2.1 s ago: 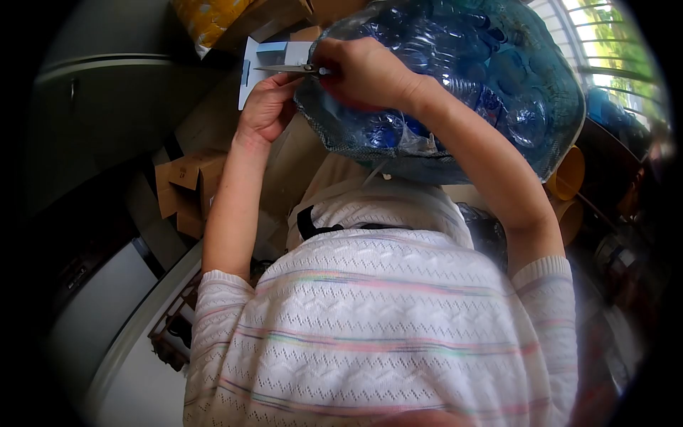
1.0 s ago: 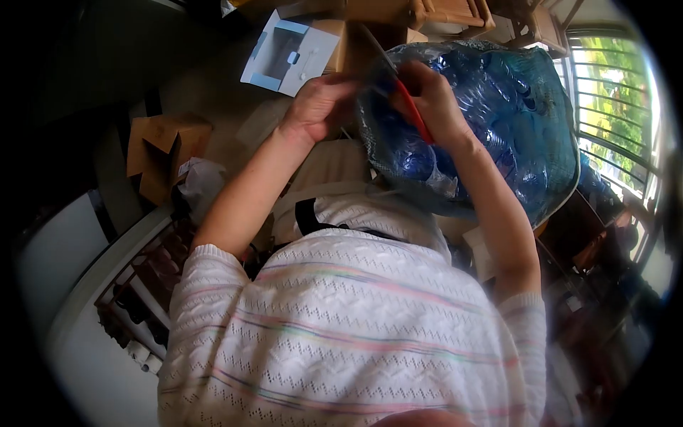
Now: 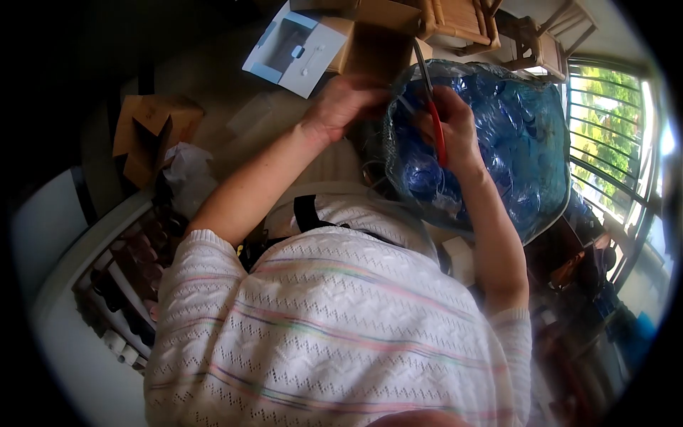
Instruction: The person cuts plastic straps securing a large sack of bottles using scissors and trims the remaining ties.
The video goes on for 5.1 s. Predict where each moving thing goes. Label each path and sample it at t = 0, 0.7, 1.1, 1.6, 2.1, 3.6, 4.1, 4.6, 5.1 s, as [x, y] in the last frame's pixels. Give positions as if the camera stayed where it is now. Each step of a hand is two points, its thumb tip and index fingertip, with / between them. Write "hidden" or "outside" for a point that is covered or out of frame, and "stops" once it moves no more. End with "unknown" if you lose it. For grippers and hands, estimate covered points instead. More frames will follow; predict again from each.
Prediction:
red-handled scissors: [431, 101] [431, 104] [428, 104] [428, 100] [416, 94] [446, 256] [464, 288] [454, 278] [444, 265]
white plastic strap: [408, 106] [407, 106] [403, 108] [403, 110] [390, 92] [479, 349] [500, 423] [406, 243] [396, 241]
blue woven sack of plastic bottles: [480, 147] [480, 148] [480, 147] [479, 148] [478, 145] [479, 164] stops
right hand: [417, 116]/[419, 98] [413, 118]/[418, 98] [411, 119]/[413, 98] [416, 119]/[410, 99] [404, 111]/[399, 87] [434, 258]/[446, 240] [454, 287]/[461, 273] [446, 279]/[450, 262] [435, 267]/[437, 251]

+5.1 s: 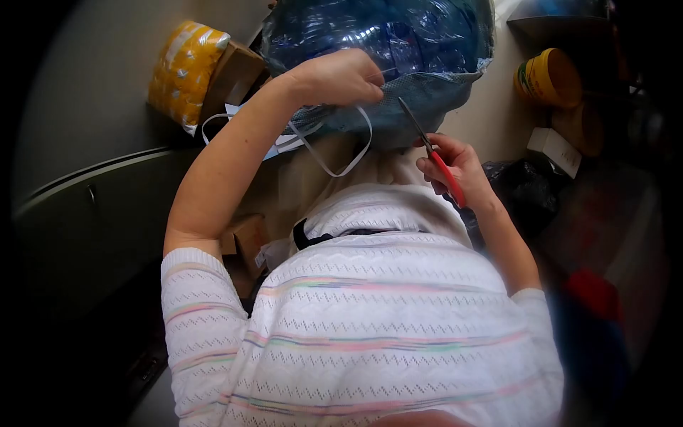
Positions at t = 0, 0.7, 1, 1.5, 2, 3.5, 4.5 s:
red-handled scissors: [432, 153] [441, 140] [439, 138] [443, 130] [434, 132] [455, 117] [458, 118]
white plastic strap: [341, 174] [347, 173] [348, 170] [362, 167] [367, 159] [361, 151] [352, 147]
left hand: [382, 96]/[376, 94] [396, 88]/[388, 84] [401, 82]/[389, 76] [405, 89]/[403, 87] [401, 102]/[405, 95] [415, 103]/[417, 93] [411, 109]/[413, 99]
right hand: [417, 163]/[414, 147] [427, 148]/[424, 136] [426, 146]/[422, 134] [442, 141]/[442, 114] [419, 135]/[417, 116] [429, 116]/[441, 107] [434, 115]/[445, 108]

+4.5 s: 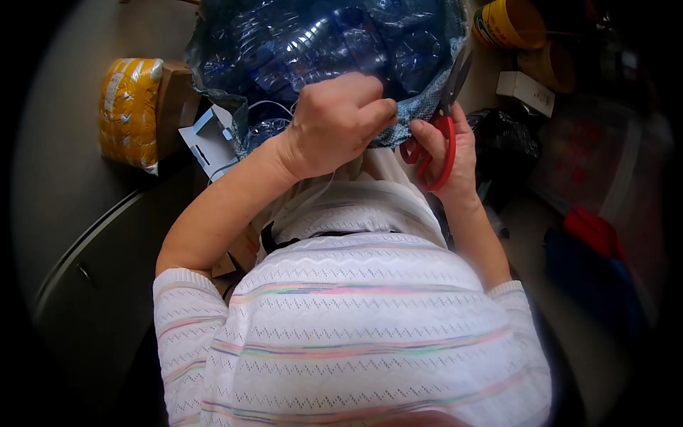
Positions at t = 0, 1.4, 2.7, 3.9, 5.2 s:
red-handled scissors: [443, 117] [441, 123] hidden [565, 57] [249, 56]
white plastic strap: [331, 181] [335, 173] [589, 159] [280, 121] [258, 113]
blue woven sack of plastic bottles: [329, 53] [330, 54] [359, 61] [359, 61] [322, 27]
left hand: [388, 119]/[390, 109] [396, 118]/[397, 110] [296, 195]/[288, 187] [136, 124]/[138, 106] [197, 67]/[199, 68]

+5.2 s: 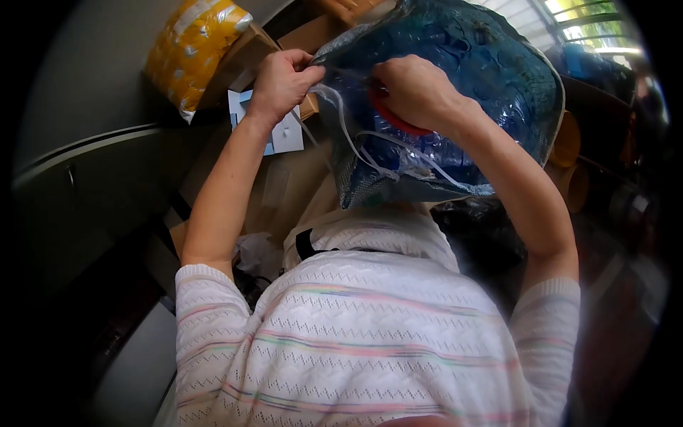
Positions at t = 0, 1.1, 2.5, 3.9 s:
red-handled scissors: [378, 94] [427, 44] [474, 98] [393, 85]
white plastic strap: [354, 144] [351, 187] [433, 122] [422, 165]
left hand: [323, 68]/[322, 69] [314, 97]/[302, 94] [370, 87]/[394, 103] [342, 63]/[350, 69]
right hand: [383, 89]/[383, 84] [408, 73]/[398, 52] [457, 120]/[453, 86] [373, 108]/[370, 83]

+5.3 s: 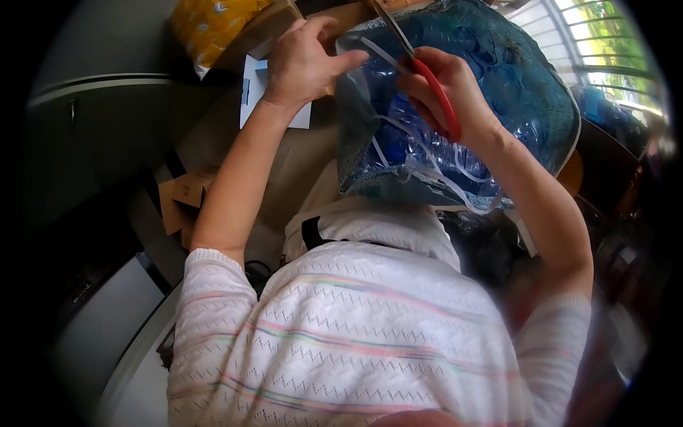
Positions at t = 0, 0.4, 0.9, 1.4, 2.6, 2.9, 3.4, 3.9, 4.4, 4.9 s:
red-handled scissors: [416, 64] [389, 55] [385, 47] [382, 52] [378, 35] [386, 32] [391, 29] [373, 37] [380, 34] [391, 34]
white plastic strap: [429, 155] [419, 150] [416, 147] [417, 144] [413, 148] stops
left hand: [360, 48]/[335, 26] [335, 42]/[342, 41] [336, 43]/[347, 39] [335, 42]/[343, 35] [339, 47]/[344, 37] [342, 46]/[345, 43] [344, 46]/[346, 47] [342, 49]/[345, 49] [338, 51]/[342, 50] [340, 52]/[343, 54]
right hand: [399, 76]/[399, 70] [382, 71]/[381, 58] [381, 60]/[378, 55] [376, 65]/[376, 56] [378, 32]/[375, 37] [384, 27]/[371, 33] [369, 31]/[366, 30] [367, 37]/[373, 38] [374, 27]/[372, 30] [379, 20]/[379, 25]

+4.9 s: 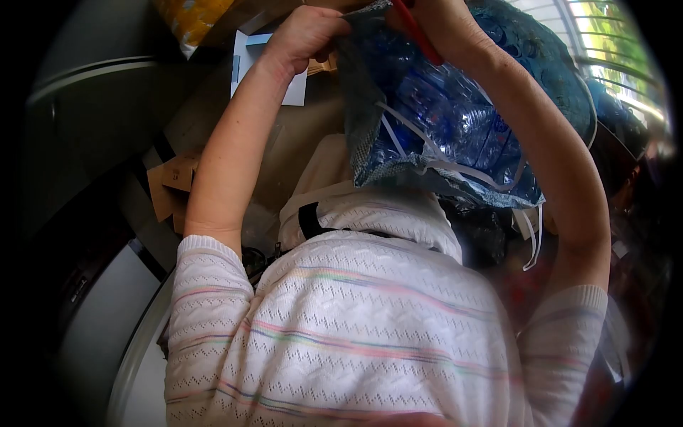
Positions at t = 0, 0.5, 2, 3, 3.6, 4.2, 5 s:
red-handled scissors: [406, 14] [405, 17] [405, 47] [409, 45] [413, 22] [383, 23] [360, 27]
left hand: [344, 29]/[347, 32] [349, 30]/[353, 35] [339, 23]/[337, 23] [337, 11]/[341, 9] [339, 21]/[344, 26] [339, 22]/[340, 27] [337, 22]/[332, 35]
right hand: outside/[393, 3] [397, 3]/[403, 3] [408, 48]/[413, 50] [417, 54]/[417, 59] [389, 4]/[396, 6] [380, 16]/[387, 11] [357, 25]/[359, 10]

